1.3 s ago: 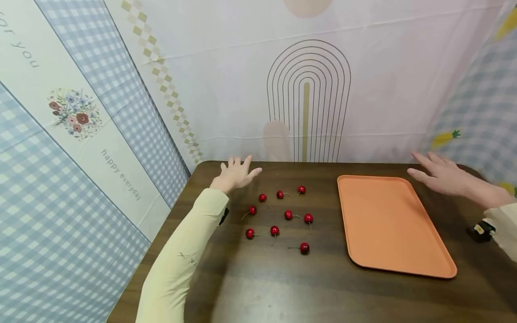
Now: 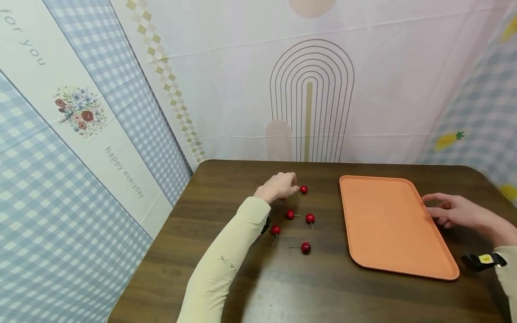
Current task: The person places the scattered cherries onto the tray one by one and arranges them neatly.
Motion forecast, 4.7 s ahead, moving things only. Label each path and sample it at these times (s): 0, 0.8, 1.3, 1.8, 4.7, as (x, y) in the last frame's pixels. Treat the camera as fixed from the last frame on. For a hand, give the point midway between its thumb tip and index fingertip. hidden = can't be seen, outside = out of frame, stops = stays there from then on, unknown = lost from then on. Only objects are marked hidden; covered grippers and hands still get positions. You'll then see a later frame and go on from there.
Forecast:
red cherry: (304, 189) (304, 189) (305, 190) (308, 183) (400, 207)
left hand: (299, 186) (301, 197) (302, 197) (310, 197) (379, 205)
right hand: (424, 205) (423, 215) (421, 215) (422, 215) (418, 212)

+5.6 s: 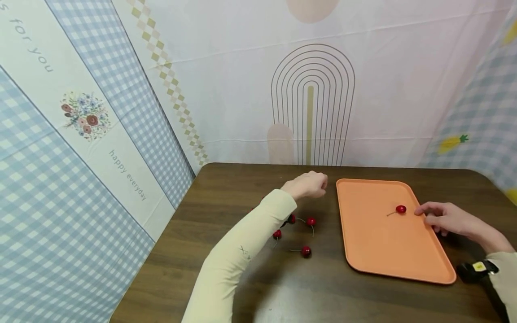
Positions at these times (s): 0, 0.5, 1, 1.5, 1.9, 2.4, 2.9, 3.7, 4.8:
red cherry: hidden hidden hidden hidden (288, 199) (306, 195) hidden hidden hidden
left hand: (324, 190) (301, 190) (294, 196) (295, 194) (296, 190) (315, 189) (341, 190) (374, 203) (388, 219)

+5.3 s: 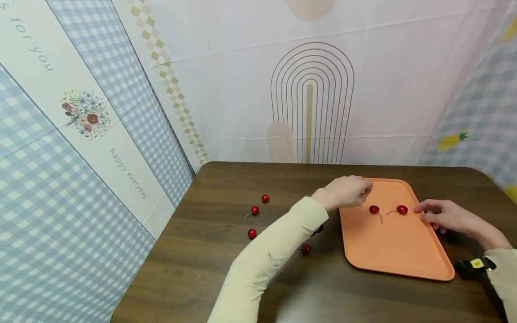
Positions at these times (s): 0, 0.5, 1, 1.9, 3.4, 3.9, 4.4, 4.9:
red cherry: (266, 198) (266, 198) hidden hidden (269, 197) (284, 190) (312, 184) (338, 194)
left hand: (367, 195) (344, 183) (306, 188) (275, 203) (268, 204) (281, 201) (304, 196) (330, 201)

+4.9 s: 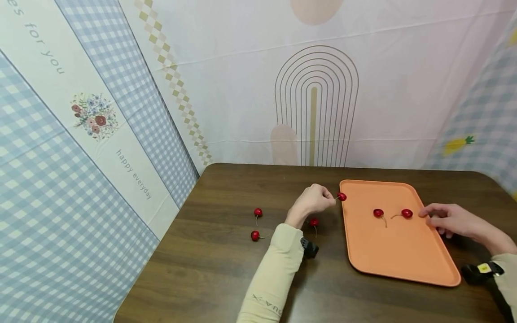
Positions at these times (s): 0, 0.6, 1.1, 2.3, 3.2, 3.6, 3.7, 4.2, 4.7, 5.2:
red cherry: (342, 196) (353, 201) (357, 210) stops
red cherry: (258, 213) (258, 213) (258, 213) (258, 213) (258, 213) (258, 213) (258, 213) (258, 213) (260, 213) (268, 207)
left hand: (333, 204) (350, 209) (353, 217) (339, 199) (287, 203) (265, 203) (261, 206) (256, 215) (257, 219) (263, 212)

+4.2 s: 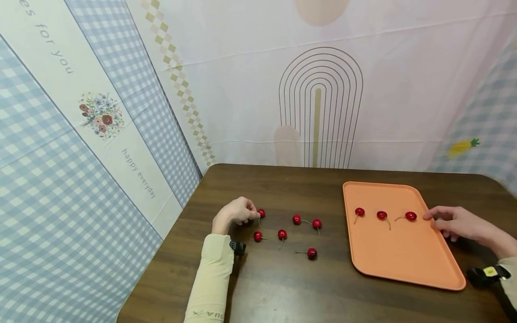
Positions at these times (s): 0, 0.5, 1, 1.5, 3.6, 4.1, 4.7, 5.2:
red cherry: (261, 214) (263, 213) (271, 208) (295, 203) (417, 238) stops
left hand: (259, 216) (260, 219) (265, 213) (288, 205) (406, 236) unknown

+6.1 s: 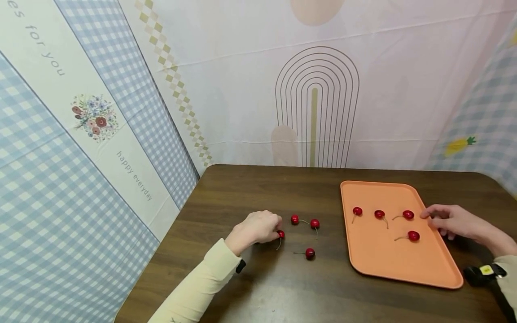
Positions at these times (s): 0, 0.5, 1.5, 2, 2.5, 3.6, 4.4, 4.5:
red cherry: hidden hidden hidden (286, 230) (316, 224) (371, 229) (388, 236) (388, 237)
left hand: (277, 233) (266, 236) (266, 231) (281, 224) (317, 217) (365, 221) (370, 232) (370, 232)

